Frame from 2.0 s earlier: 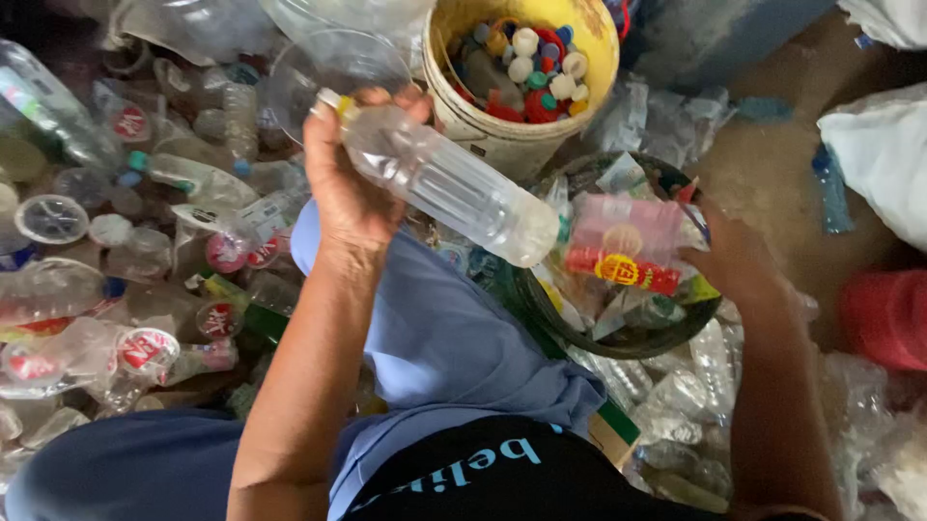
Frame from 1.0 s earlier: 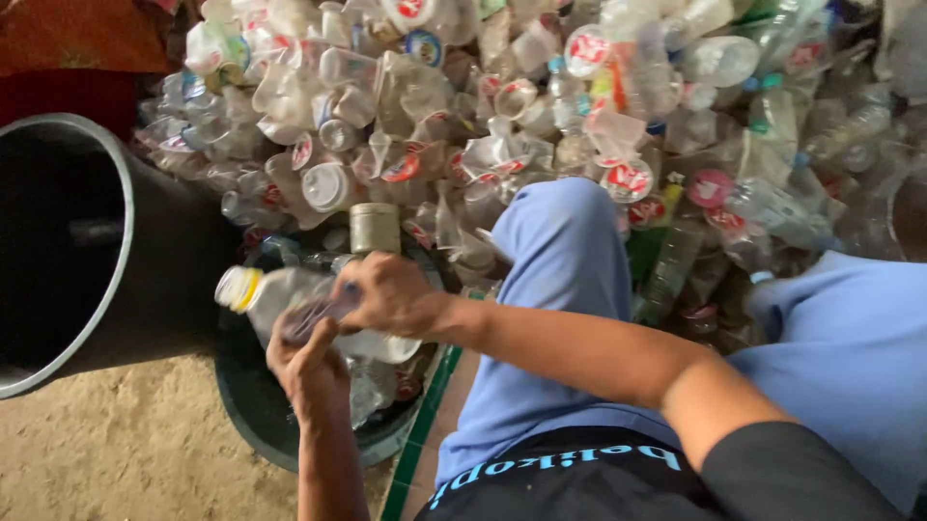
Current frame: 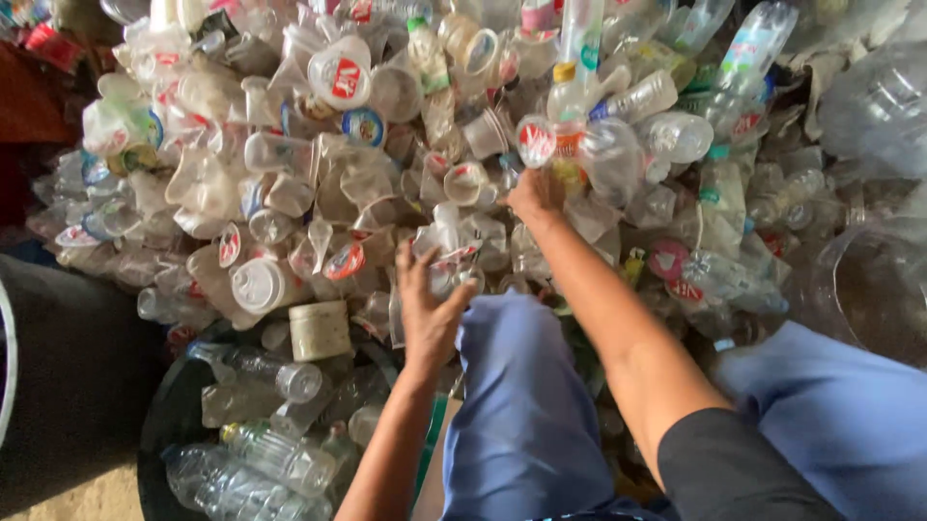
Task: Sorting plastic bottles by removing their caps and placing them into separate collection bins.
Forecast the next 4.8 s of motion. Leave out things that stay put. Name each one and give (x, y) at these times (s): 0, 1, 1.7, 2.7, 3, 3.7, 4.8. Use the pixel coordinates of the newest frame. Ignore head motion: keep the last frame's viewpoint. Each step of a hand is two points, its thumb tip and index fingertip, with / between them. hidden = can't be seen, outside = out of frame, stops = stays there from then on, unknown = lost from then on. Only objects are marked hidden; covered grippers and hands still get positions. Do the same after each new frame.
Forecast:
crumpled clear water bottle: (517, 177) (897, 398) outside (915, 406) outside outside (919, 478)
light blue bottle cap: (507, 162) outside hidden hidden hidden hidden hidden
blue bottle label: (596, 211) (721, 300) (882, 371) (780, 325) (835, 354) (914, 380) hidden
left hand: (476, 283)/(439, 248) (820, 398)/(869, 304) outside (888, 304)/(916, 304) (926, 341)/(910, 339) outside/(850, 381) outside/(891, 485)
right hand: (506, 195)/(529, 188) outside outside outside outside outside outside

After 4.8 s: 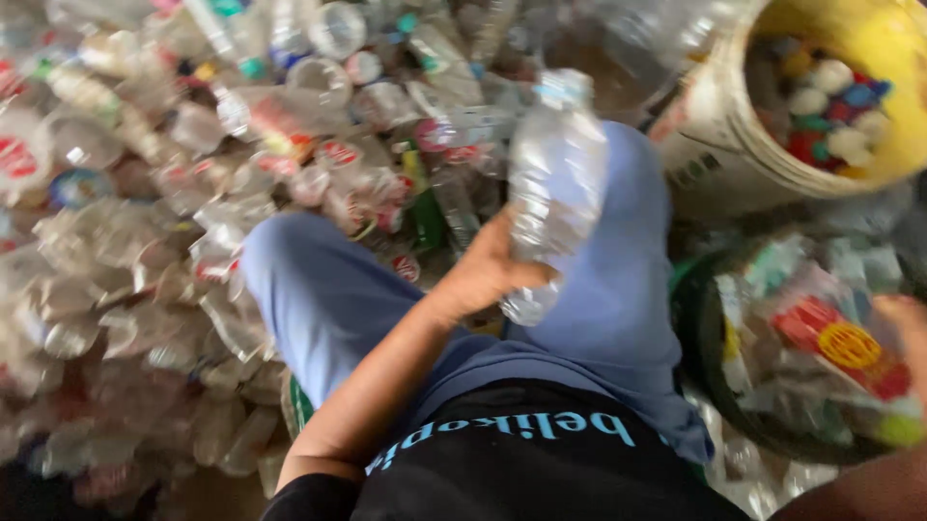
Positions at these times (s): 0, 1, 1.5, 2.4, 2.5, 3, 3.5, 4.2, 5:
blue utility knife: hidden (510, 192) (533, 189) (460, 214) (448, 223) (442, 135) (436, 56) (603, 53) (915, 46)
crumpled clear water bottle: (553, 195) (438, 217) outside outside outside (254, 437) stops
clear ribbed bottle with blue neck ring: (282, 113) (282, 113) (282, 113) (282, 113) (282, 113) (296, 61) (310, 8) (413, 133) (542, 188)
dark blue bottle cap: hidden (311, 103) hidden hidden hidden hidden (226, 72) (438, 111) (871, 34)
left hand: (543, 282)/(563, 213) (429, 291)/(403, 281) (48, 473)/(24, 491) outside outside (253, 470)/(246, 477) (330, 189)/(291, 162) (446, 171)/(389, 101) (486, 93)/(590, 131)
right hand: (854, 291)/(887, 262) (484, 252)/(467, 161) (506, 181)/(495, 170) (428, 226)/(421, 216) (414, 233)/(409, 223) (285, 147)/(232, 102) outside (428, 126)/(455, 89) (835, 68)/(866, 46)

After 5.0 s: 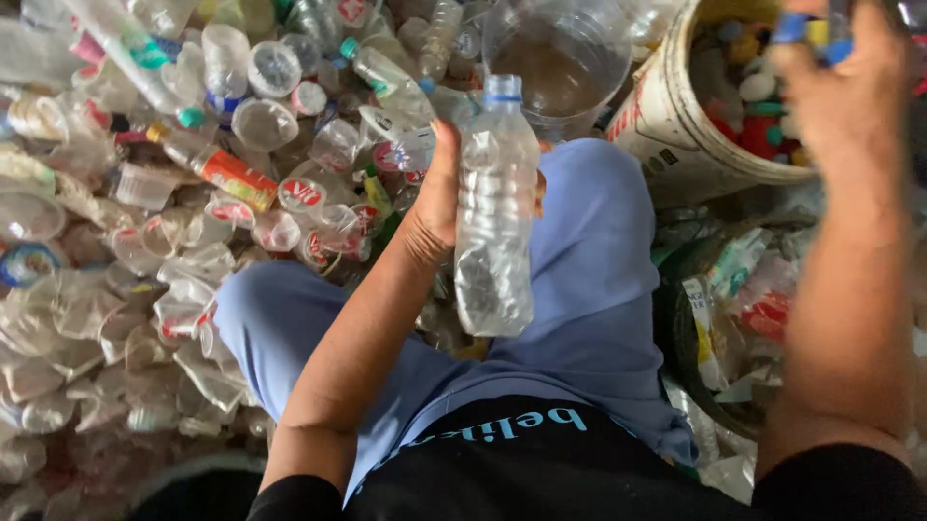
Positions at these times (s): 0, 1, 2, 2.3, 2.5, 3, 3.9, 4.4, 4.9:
blue utility knife: (839, 32) outside (335, 211) (387, 144) (414, 161) hidden hidden (490, 226) (482, 181)
clear ribbed bottle with blue neck ring: (495, 210) outside outside stops
clear tea bottle with yellow neck: (217, 165) (217, 165) (299, 234) (338, 213) (347, 220) (439, 275) (440, 165) (356, 165) (396, 189)
yellow bottle cap: (155, 132) (155, 132) (236, 173) (364, 150) (390, 162) (468, 206) hidden hidden hidden
orange and green bottle label: (239, 179) (239, 179) (337, 262) (316, 270) (307, 266) (420, 314) (467, 199) (399, 192) (434, 209)
left hand: (428, 123)/(538, 147) outside (284, 210)/(224, 193) (380, 197)/(320, 156) (396, 203)/(354, 162) (446, 278)/(473, 238) (401, 114)/(413, 100) (260, 109)/(301, 97) (311, 135)/(354, 125)
right hand: (768, 59)/(793, 36) outside (311, 250)/(308, 212) (352, 166)/(356, 128) (381, 177)/(397, 153) (477, 205)/(466, 190) (483, 208)/(492, 142) (496, 243)/(493, 181) (478, 199)/(482, 187)

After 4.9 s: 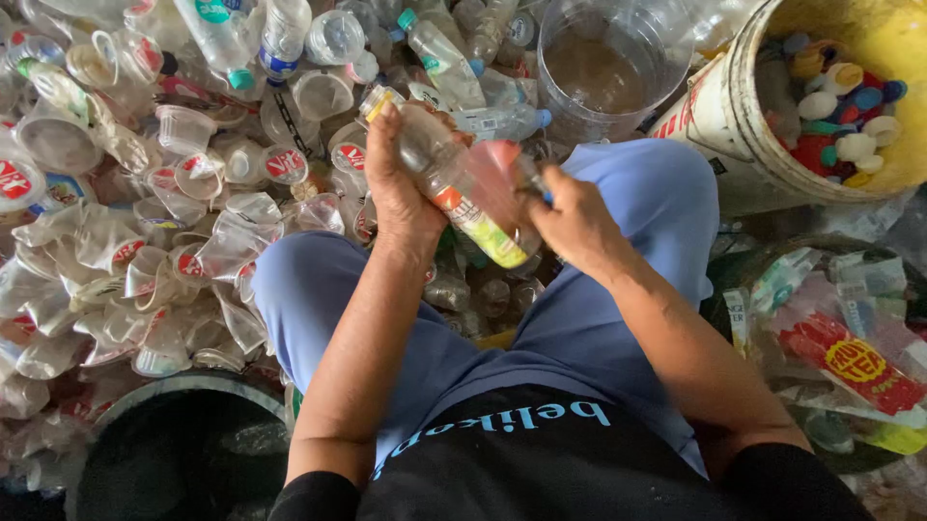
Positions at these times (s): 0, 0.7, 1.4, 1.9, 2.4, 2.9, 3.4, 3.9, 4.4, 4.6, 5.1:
blue utility knife: (536, 182) outside (836, 267) outside hidden hidden hidden (133, 367) (229, 148) (227, 136) (204, 216)
clear tea bottle with yellow neck: (453, 181) (767, 161) (775, 155) (691, 23) (676, 85) (314, 171) outside (188, 507) stops
orange and green bottle label: (485, 205) (858, 283) (920, 329) (920, 329) (920, 329) hidden hidden hidden hidden hidden hidden
dirty bottle with green neck ring: (84, 113) (84, 113) (84, 113) (84, 113) (84, 113) (84, 113) (84, 113) (84, 113) (87, 117) (84, 128) (107, 302)
green bottle cap: (26, 67) hidden hidden hidden hidden hidden hidden hidden (17, 81) (11, 78) outside
pale green bottle label: (75, 104) hidden hidden hidden hidden hidden hidden hidden (123, 119) (116, 127) (214, 279)
left hand: (384, 115)/(424, 109) (731, 63)/(745, 69) (759, 73)/(763, 78) (669, 91)/(681, 109) (664, 82)/(641, 103) (293, 175)/(266, 151) outside (149, 498)/(123, 513) (180, 141)/(134, 156) (162, 168)/(144, 169) (208, 340)/(176, 320)
right hand: (529, 199)/(535, 188) (908, 301)/(914, 303) (784, 246)/(835, 205) (710, 43)/outside (694, 108)/(723, 87) (406, 227)/(388, 164) outside/(205, 494) (142, 390)/(130, 360) (210, 172)/(220, 161) (209, 160)/(222, 153) (60, 271)/(10, 228)

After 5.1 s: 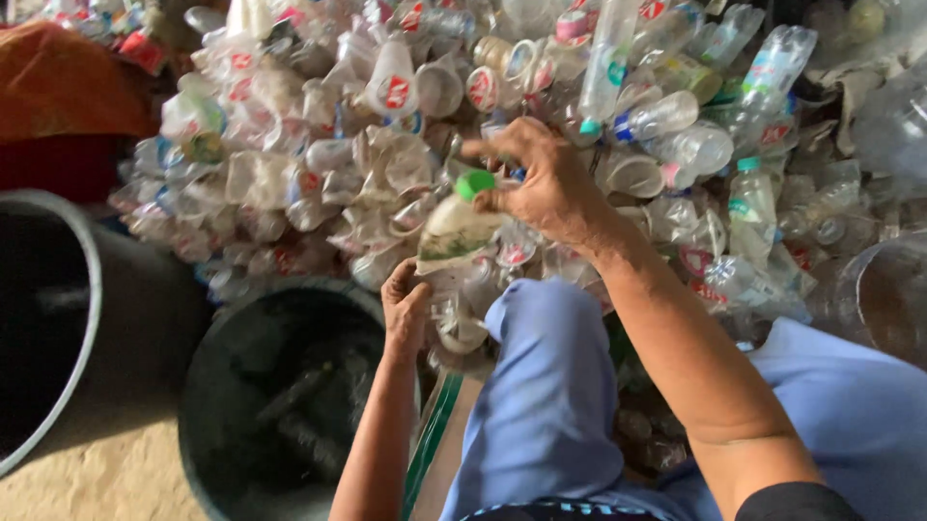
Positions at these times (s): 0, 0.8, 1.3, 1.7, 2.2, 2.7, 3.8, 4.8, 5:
blue utility knife: (517, 213) (412, 354) (519, 292) outside outside (745, 349) (739, 332) (799, 312) hidden
dirty bottle with green neck ring: (456, 239) (428, 452) (404, 379) (574, 298) (739, 305) (724, 283) (689, 311) (695, 314) (662, 240)
green bottle cap: (474, 184) (420, 344) (487, 290) outside hidden hidden hidden hidden hidden
pale green bottle label: (452, 246) (437, 417) (391, 395) (544, 284) (717, 284) (712, 293) (667, 293) (747, 289) outside
left hand: (431, 292)/(427, 262) (416, 380)/(434, 349) (432, 325)/(431, 327) (506, 222)/(518, 210) (666, 181)/(722, 206) (690, 263)/(672, 208) (637, 223)/(647, 221) (638, 232)/(649, 240) (577, 185)/(589, 175)
right hand: (466, 203)/(467, 157) (413, 361)/(419, 337) (492, 302)/(481, 283) outside outside (724, 363)/(761, 312) (720, 343)/(730, 288) (774, 314)/(783, 301) outside

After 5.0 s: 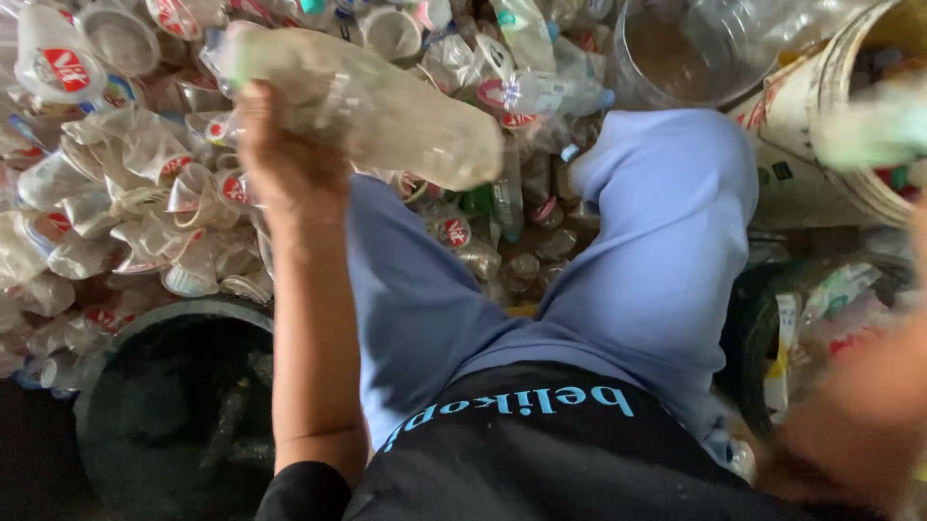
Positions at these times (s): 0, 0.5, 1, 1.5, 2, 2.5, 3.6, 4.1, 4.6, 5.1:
blue utility knife: hidden hidden hidden hidden (586, 87) (570, 122) (806, 144) (549, 187) (558, 153) (606, 151)
dirty bottle with green neck ring: (365, 104) (895, 256) (501, 81) (244, 426) stops
tall clear bottle with teal neck ring: (507, 195) (507, 195) (507, 195) (495, 194) (479, 104) (495, 88) (585, 118) (478, 82) (524, 124) (587, 139)
teal bottle cap: hidden hidden hidden hidden (421, 162) (501, 65) hidden hidden hidden hidden
left hand: (255, 89)/(275, 70) (910, 206)/(916, 170) (385, 151)/(406, 60) (187, 419)/(123, 419) (373, 201)/(321, 149) (524, 145)/(463, 80) (499, 76)/(547, 59) (407, 39)/(435, 23) (432, 47)/(479, 26) (495, 54)/(531, 48)

